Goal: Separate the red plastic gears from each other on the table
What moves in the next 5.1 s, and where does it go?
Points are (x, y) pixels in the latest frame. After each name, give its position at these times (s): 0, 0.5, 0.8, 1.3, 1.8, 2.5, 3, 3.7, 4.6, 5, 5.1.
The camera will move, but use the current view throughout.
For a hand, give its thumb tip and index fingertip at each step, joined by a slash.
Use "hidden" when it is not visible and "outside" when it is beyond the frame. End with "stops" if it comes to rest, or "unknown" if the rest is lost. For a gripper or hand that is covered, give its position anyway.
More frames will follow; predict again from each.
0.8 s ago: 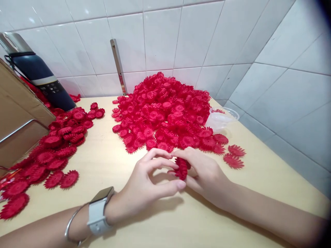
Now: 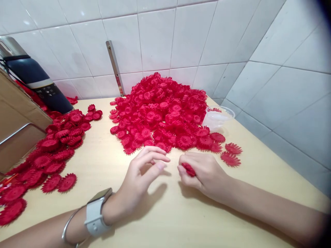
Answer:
small stack of red plastic gears: (188, 169) (192, 166) (201, 163) (196, 161) (191, 161) (172, 161) (181, 159) (169, 161) stops
left hand: (164, 162)/(172, 165) (156, 155)/(165, 158) (156, 155)/(166, 157) (155, 155)/(166, 157) (154, 154)/(165, 156) (169, 168)/(173, 174) (153, 153)/(168, 160) (164, 162)/(167, 162) (173, 169)/(171, 152) (174, 173)/(171, 152) (174, 173)/(171, 153)
right hand: (178, 165)/(186, 177) (179, 162)/(200, 175) (187, 156)/(203, 173) (185, 155)/(200, 174) (180, 157)/(199, 170) (168, 165)/(179, 164) (175, 157)/(182, 168) (172, 170)/(168, 144) (170, 160)/(175, 170) (169, 162)/(173, 169) (170, 163)/(173, 169)

